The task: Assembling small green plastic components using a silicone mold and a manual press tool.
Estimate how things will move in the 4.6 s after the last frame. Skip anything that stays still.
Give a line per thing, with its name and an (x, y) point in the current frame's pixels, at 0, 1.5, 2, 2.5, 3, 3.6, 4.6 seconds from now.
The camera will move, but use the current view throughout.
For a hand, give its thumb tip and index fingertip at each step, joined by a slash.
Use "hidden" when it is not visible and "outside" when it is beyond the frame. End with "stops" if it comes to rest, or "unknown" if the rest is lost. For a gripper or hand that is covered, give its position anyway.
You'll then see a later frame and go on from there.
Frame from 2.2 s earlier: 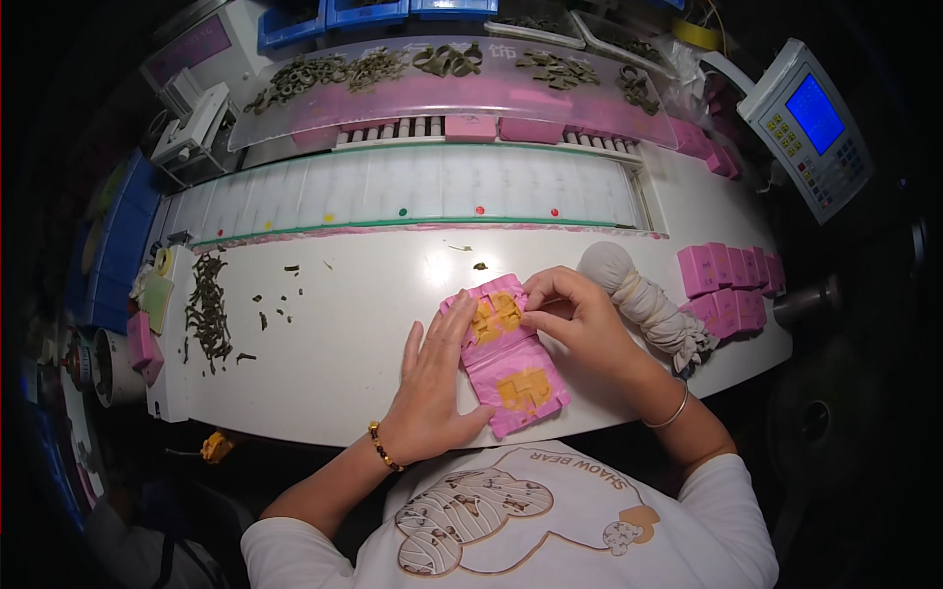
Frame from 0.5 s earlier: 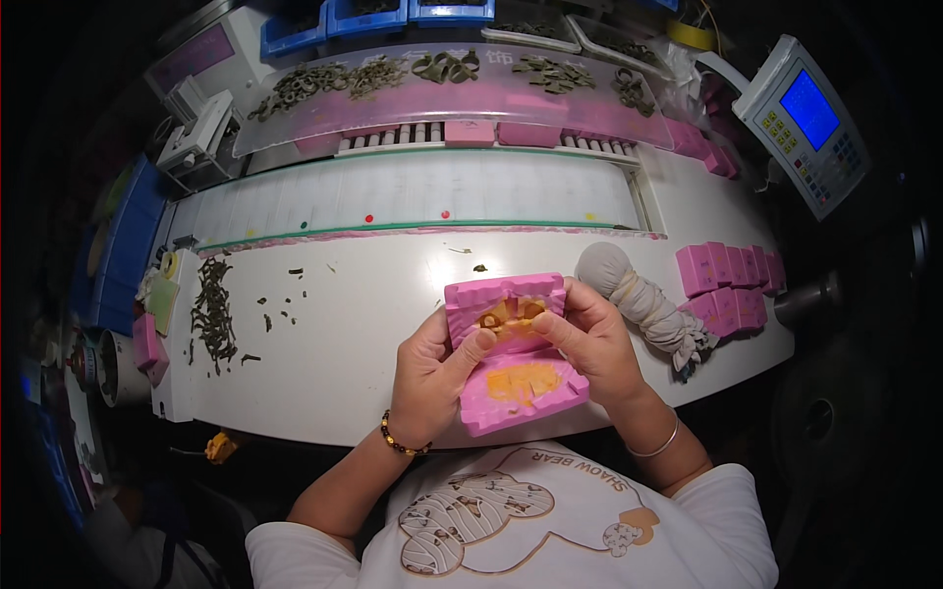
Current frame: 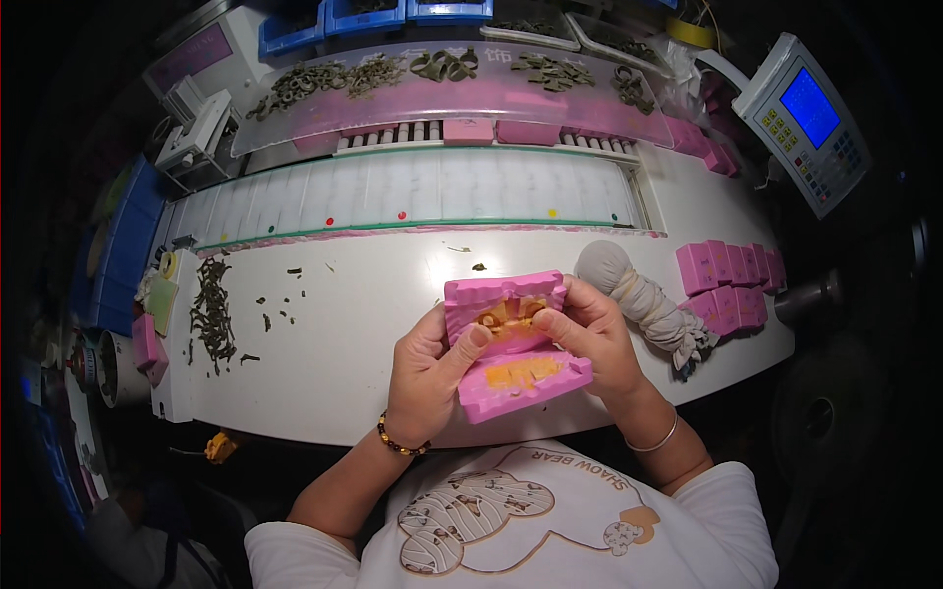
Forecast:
left hand: (482, 331)/(494, 301) (481, 336)/(479, 296) (484, 338)/(478, 294) (482, 345)/(484, 304) (481, 351)/(471, 291) (473, 346)/(467, 292) (459, 338)/(477, 303)
right hand: (540, 317)/(525, 297) (520, 341)/(508, 312) (520, 342)/(511, 310) (521, 351)/(506, 318) (535, 328)/(521, 308) (527, 343)/(513, 313) (527, 339)/(526, 310)

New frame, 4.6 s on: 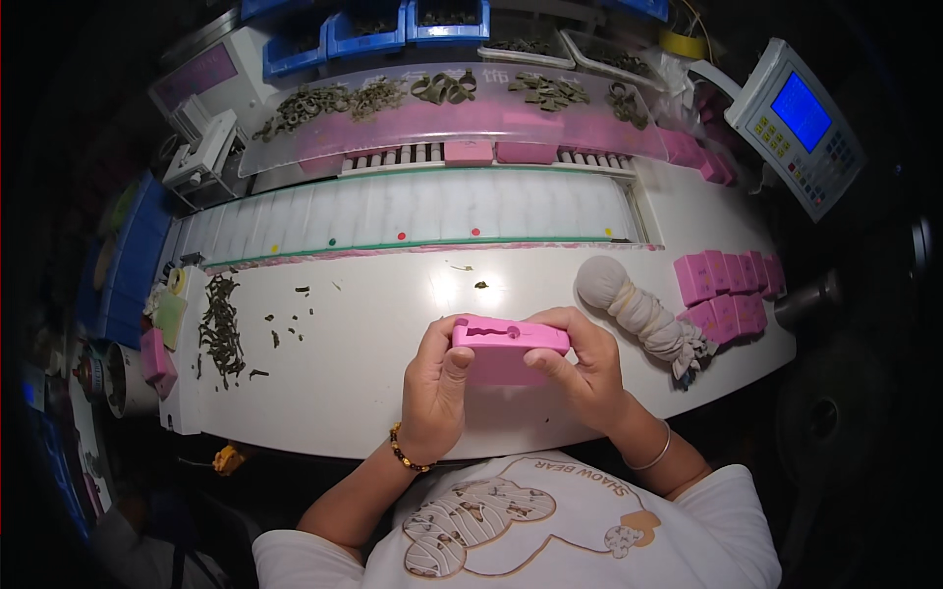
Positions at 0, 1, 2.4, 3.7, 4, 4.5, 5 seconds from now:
pink silicone mold: (510, 348) (436, 325) (390, 312) (245, 215) (230, 207) stops
pink silicone mold: (526, 147) (526, 147) (526, 147) (526, 147) (526, 147) (521, 149) (517, 183)
left hand: (461, 353)/(479, 319) (423, 351)/(393, 311) (403, 351)/(380, 293) (274, 231)/(240, 203) (405, 288)/(389, 232) (454, 364)/(450, 319) (446, 341)/(440, 297)
right hand: (526, 353)/(525, 326) (604, 266)/(606, 231) (801, 201)/(799, 191) (779, 197)/(776, 188) (659, 228)/(660, 203) (525, 150)/(551, 124) (539, 163)/(540, 178)

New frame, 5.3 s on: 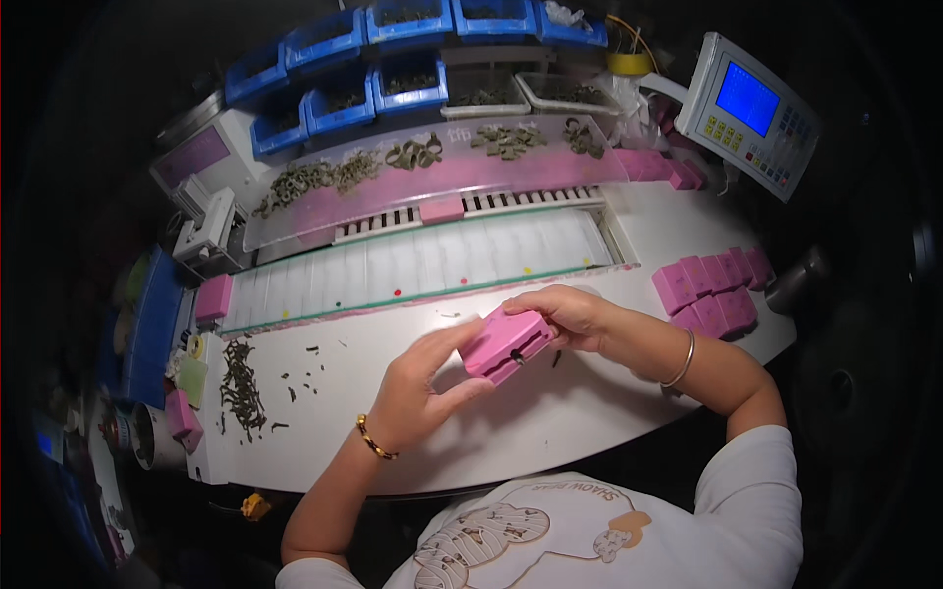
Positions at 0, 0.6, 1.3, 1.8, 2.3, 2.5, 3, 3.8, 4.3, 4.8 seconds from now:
pink silicone mold: (505, 343) (485, 361) (464, 398) (474, 401) (475, 397) (476, 395) (477, 401) stops
dark green molded piece: (517, 355) (487, 361) (475, 390) (473, 382) (472, 384) (472, 382) (467, 391) (461, 394) stops
left hand: (481, 380)/(472, 319) (478, 399)/(468, 380) (470, 406)/(462, 379) (452, 377)/(457, 383) (439, 363)/(459, 378) (443, 366)/(457, 375) (477, 359)/(471, 372) (462, 354)/(460, 376) (461, 357)/(468, 358) (462, 357)/(468, 355)
right hand: (507, 298)/(509, 315) (483, 382)/(498, 330) (484, 382)/(473, 367) (500, 414)/(497, 379) (510, 383)/(511, 356) (505, 387)/(508, 359) (498, 392)/(494, 359) (496, 401)/(484, 377) (490, 401)/(489, 382) (488, 402)/(484, 381)

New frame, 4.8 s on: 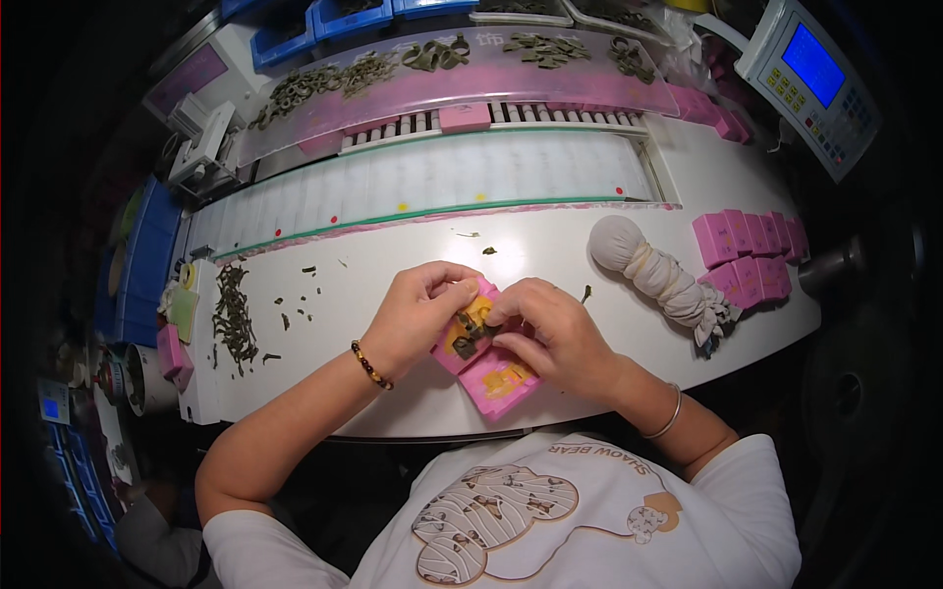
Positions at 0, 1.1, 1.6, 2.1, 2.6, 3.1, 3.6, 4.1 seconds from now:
dark green molded piece: (471, 334) (474, 348) (469, 344) (472, 347) (476, 345) (485, 352) (479, 351) (474, 350)
left hand: (476, 288)/(482, 286) (480, 293)/(484, 288) (472, 290)/(478, 285) (474, 290)/(478, 285) (479, 289)/(481, 283) (486, 292)/(486, 281) (478, 311)/(477, 304) (456, 312)/(476, 320)
right hand: (501, 343)/(499, 318) (496, 355)/(495, 335) (488, 368)/(470, 342) (486, 368)/(471, 349) (481, 366)/(477, 344) (488, 368)/(483, 357) (488, 364)/(479, 350) (479, 366)/(476, 351)

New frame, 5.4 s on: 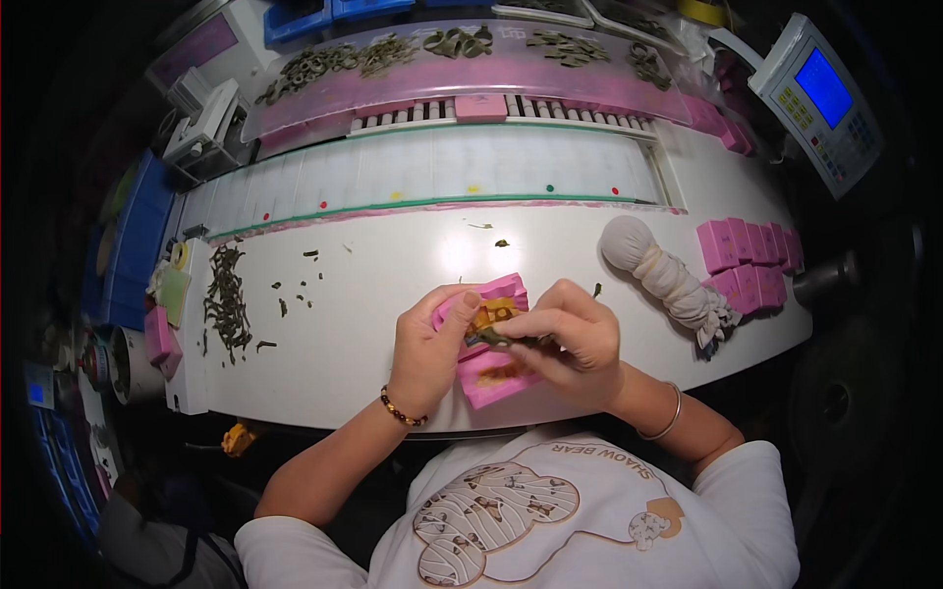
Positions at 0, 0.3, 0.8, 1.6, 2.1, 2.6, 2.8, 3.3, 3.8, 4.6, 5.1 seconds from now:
pink silicone mold: (491, 342) (491, 323) (494, 338) stops
dark green molded piece: (508, 340) (608, 267) (546, 246) (513, 278) (513, 275) (538, 281) (528, 284) (543, 244) (529, 250) (525, 271) (525, 282)
left hand: (474, 296)/(482, 295) (480, 302)/(479, 282) (524, 324)/(516, 280) (523, 280)/(519, 277) (512, 285)/(512, 267) (515, 287)/(529, 272) (517, 293)/(524, 269) (498, 283)/(478, 224) (515, 270)/(509, 224) (518, 271)/(517, 241) (521, 283)/(532, 252)
right hand: (508, 347)/(507, 329) (566, 283)/(583, 260) (578, 218)/(544, 233) (555, 247)/(563, 238) (569, 262)/(567, 247) (557, 255)/(536, 268) (555, 258)/(536, 268) (568, 240)/(562, 218) (550, 244)/(531, 237) (539, 262)/(527, 272) (542, 274)/(530, 288)

